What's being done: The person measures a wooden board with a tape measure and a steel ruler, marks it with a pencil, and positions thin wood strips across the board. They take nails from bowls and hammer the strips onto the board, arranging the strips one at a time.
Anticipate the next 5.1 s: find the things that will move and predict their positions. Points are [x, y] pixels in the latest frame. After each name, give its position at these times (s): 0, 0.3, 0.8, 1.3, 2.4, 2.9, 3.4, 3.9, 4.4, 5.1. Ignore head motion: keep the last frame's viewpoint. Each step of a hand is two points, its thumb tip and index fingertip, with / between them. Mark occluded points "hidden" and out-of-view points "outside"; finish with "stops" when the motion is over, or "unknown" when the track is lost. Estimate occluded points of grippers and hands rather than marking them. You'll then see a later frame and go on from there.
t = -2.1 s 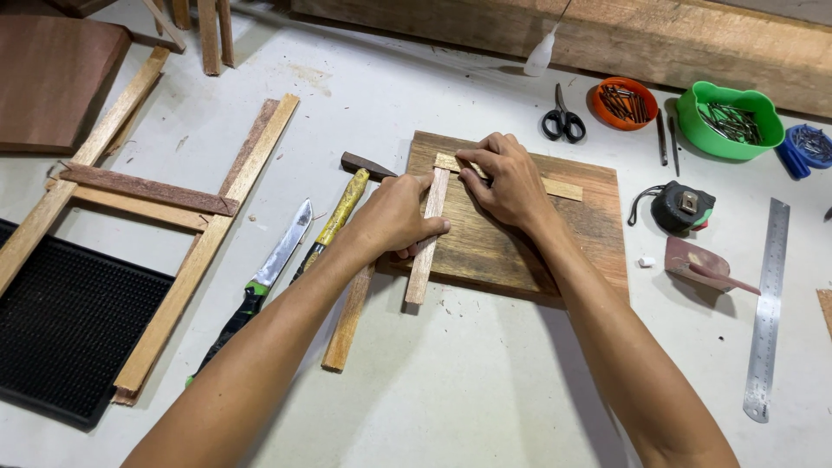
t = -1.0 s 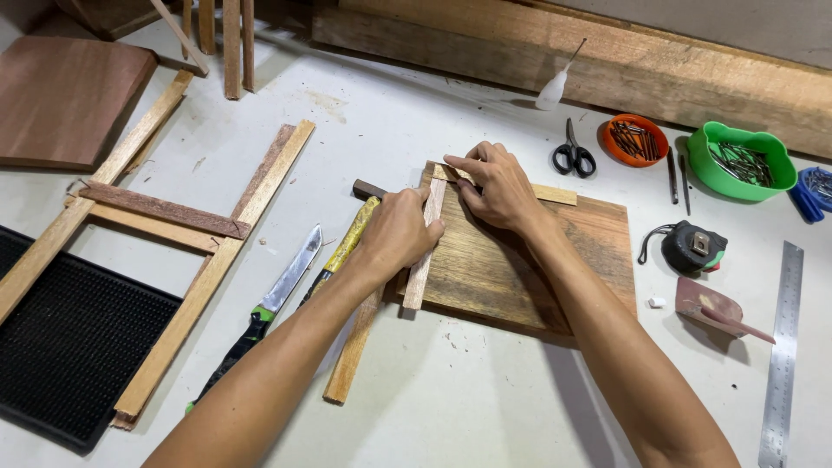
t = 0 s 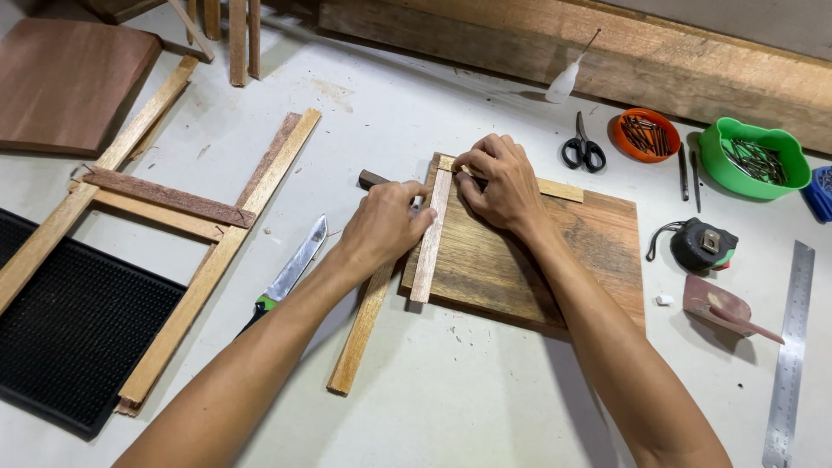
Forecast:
tan wood strip: [361, 325] [361, 325] [361, 325] [369, 313] [432, 289] [599, 277] [599, 287] [631, 279] [635, 270] [627, 266]
left hand: [431, 216]/[426, 194] [445, 236]/[429, 211] [446, 238]/[427, 223] [390, 256]/[380, 255] [442, 316]/[428, 295] [581, 314]/[561, 298] [584, 314]/[579, 290] [650, 293]/[630, 296] [668, 287]/[638, 287] [449, 299]/[430, 284]
right hand: [461, 176]/[461, 168] [459, 178]/[456, 169] [456, 184]/[458, 172] [434, 234]/[437, 216] [475, 288]/[467, 272] [629, 311]/[651, 314] [642, 299]/[648, 286] [677, 307]/[670, 277] [687, 286]/[668, 263] [475, 291]/[477, 277]

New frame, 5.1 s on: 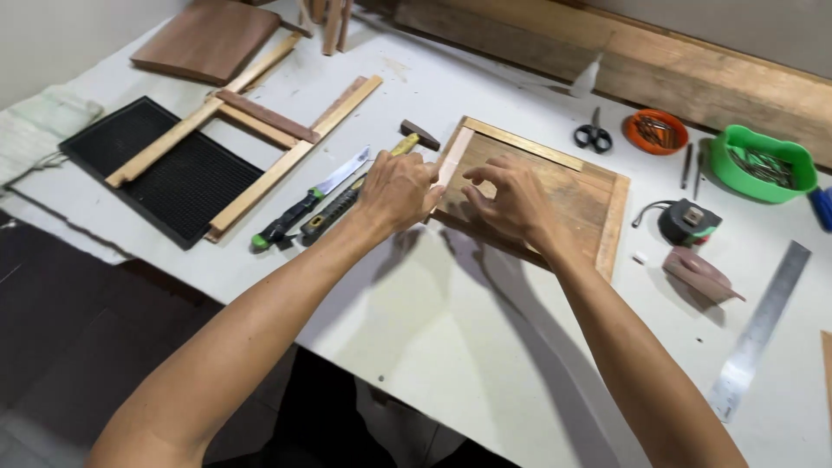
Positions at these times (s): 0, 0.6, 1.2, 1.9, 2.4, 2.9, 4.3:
H-shaped wooden frame with dark crossbar: [266, 116] [266, 116] [282, 123] [296, 78] [427, 104] [525, 181] [512, 198]
left hand: [442, 190]/[430, 179] [242, 140]/[231, 135] [242, 97]/[251, 93] [244, 59]/[260, 49] [394, 105]/[399, 86] [499, 186]/[506, 168] [453, 179]/[456, 161]
right hand: [464, 189]/[468, 182] [285, 133]/[288, 121] [264, 111]/[271, 104] [287, 77]/[286, 66] [432, 117]/[438, 104] [542, 201]/[551, 185] [515, 202]/[522, 186]

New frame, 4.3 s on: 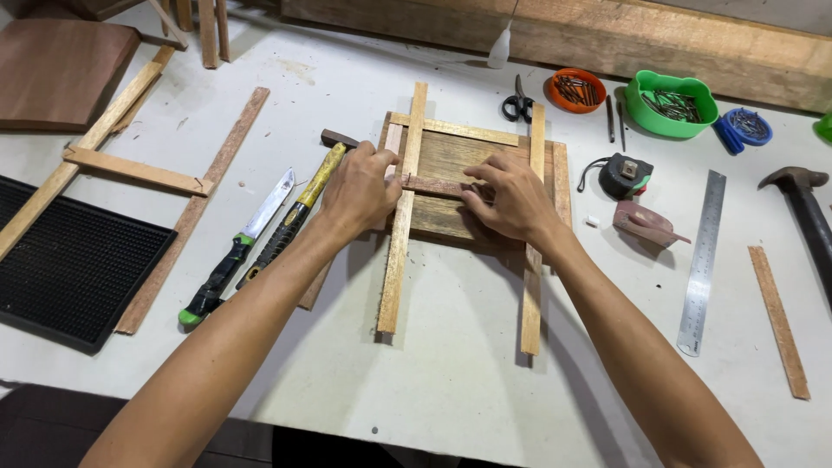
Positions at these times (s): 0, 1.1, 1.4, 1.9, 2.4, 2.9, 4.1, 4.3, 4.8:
pale pinkish wood strip: [387, 169] [377, 179] [369, 191] stops
short yellowish wood strip: [455, 129] [455, 129] [447, 139] [440, 127] [458, 104] [364, 174] [335, 227] [338, 232] [331, 275]
left hand: [396, 185]/[394, 164] [390, 196]/[367, 188] [402, 143]/[390, 130] [410, 132]/[406, 109] [418, 107]/[410, 78] [331, 186]/[333, 190] [328, 270]/[320, 247] [327, 282]/[319, 251] [388, 217]/[375, 210]
right hand: [467, 196]/[470, 176] [423, 188]/[430, 176] [436, 140]/[437, 125] [445, 115]/[445, 111] [464, 101]/[473, 97] [359, 165]/[355, 154] [367, 226]/[369, 220] [371, 229]/[372, 218] [428, 204]/[431, 195]

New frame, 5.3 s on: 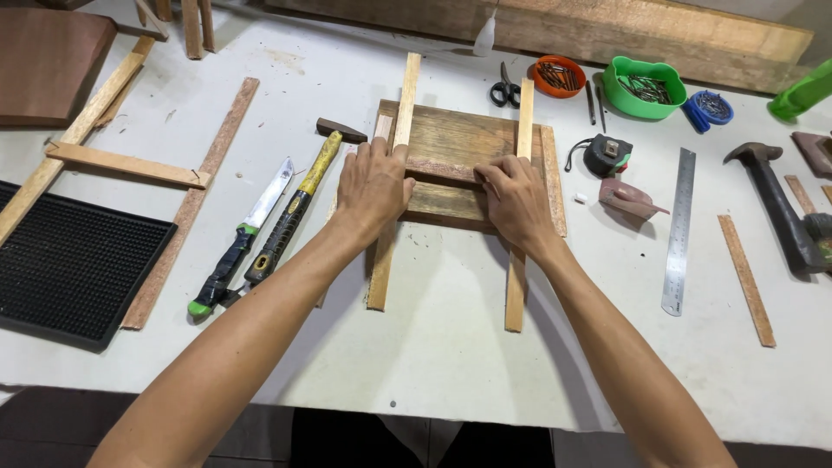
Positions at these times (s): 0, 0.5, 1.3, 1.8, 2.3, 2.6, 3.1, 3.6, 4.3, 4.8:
pale pinkish wood strip: [381, 134] [381, 134] [381, 134] [383, 140] [367, 167] [406, 209] [416, 204] [418, 204] [395, 214] [424, 202]
H-shaped wooden frame with dark crossbar: [455, 172] [460, 168] [460, 152] [462, 154] [458, 161] [456, 163] [467, 145] stops
left hand: [408, 184]/[398, 154] [409, 177]/[400, 144] [416, 164]/[400, 161] [402, 168]/[387, 162] [364, 188]/[356, 185] [399, 226]/[394, 215] [413, 218]/[406, 212] [417, 217]/[411, 211] [398, 229]/[384, 221] [426, 219]/[414, 212]
right hand: [482, 182]/[480, 171] [495, 185]/[492, 171] [494, 163]/[490, 154] [473, 168]/[480, 159] [409, 200]/[404, 183] [450, 189]/[452, 170] [449, 192]/[458, 163] [449, 192]/[458, 157] [422, 201]/[429, 163] [444, 188]/[453, 153]

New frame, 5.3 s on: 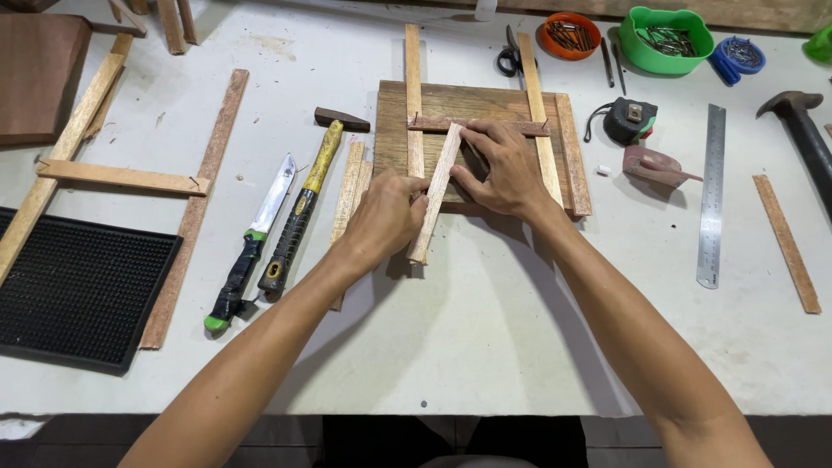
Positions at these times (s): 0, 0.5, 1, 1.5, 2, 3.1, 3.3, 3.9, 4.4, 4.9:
pale pinkish wood strip: [435, 192] [436, 185] [445, 192] [443, 187] [441, 185] [442, 183] [440, 187] [440, 161] stops
left hand: [424, 203]/[429, 187] [446, 215]/[431, 184] [451, 225]/[441, 183] [442, 201]/[438, 179] [440, 202]/[439, 179] [432, 213]/[431, 192] [438, 215]/[426, 197] [439, 186]/[429, 164] [426, 190]/[430, 159] [427, 192]/[431, 159]
right hand: [453, 173]/[464, 133] [452, 177]/[470, 130] [462, 185]/[481, 135] [460, 178]/[486, 126] [458, 172]/[483, 122] [463, 169]/[484, 131] [486, 146]/[481, 134] [489, 111]/[482, 110] [472, 134]/[482, 102] [474, 134]/[486, 107]

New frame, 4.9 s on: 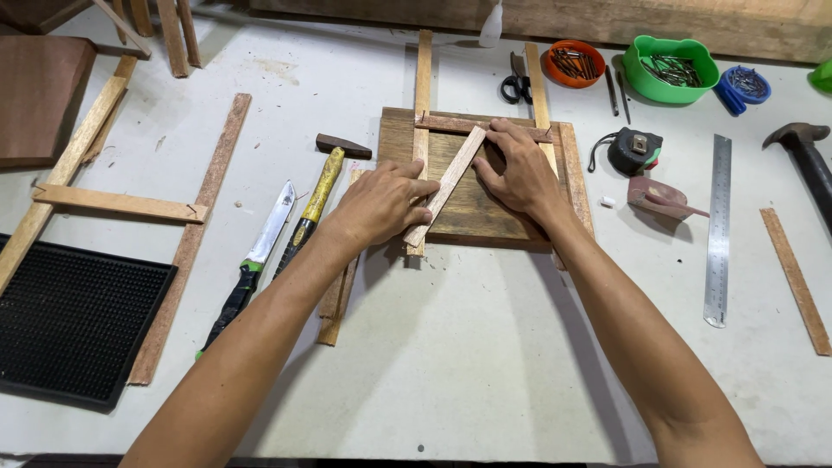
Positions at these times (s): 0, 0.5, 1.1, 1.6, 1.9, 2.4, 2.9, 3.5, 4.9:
pale pinkish wood strip: [446, 185] [448, 187] [451, 181] [422, 187] [353, 232] [327, 272] stops
H-shaped wooden frame with dark crossbar: [484, 129] [484, 129] [484, 129] [484, 129] [484, 129] [484, 129] [508, 121] [455, 123] [41, 221]
left hand: [430, 222]/[434, 188] [426, 235]/[436, 190] [452, 215]/[433, 200] [414, 208]/[408, 190] [355, 252]/[335, 233] [383, 225]/[356, 203] [431, 124]/[423, 120] [383, 130]/[375, 115] [26, 205]/[28, 194]
right hand: [478, 162]/[490, 135] [478, 164]/[487, 138] [478, 163]/[485, 145] [457, 176]/[456, 148] [387, 225]/[375, 190] [435, 209]/[432, 177] [543, 141]/[549, 127] [509, 135]/[517, 121] [166, 234]/[189, 213]

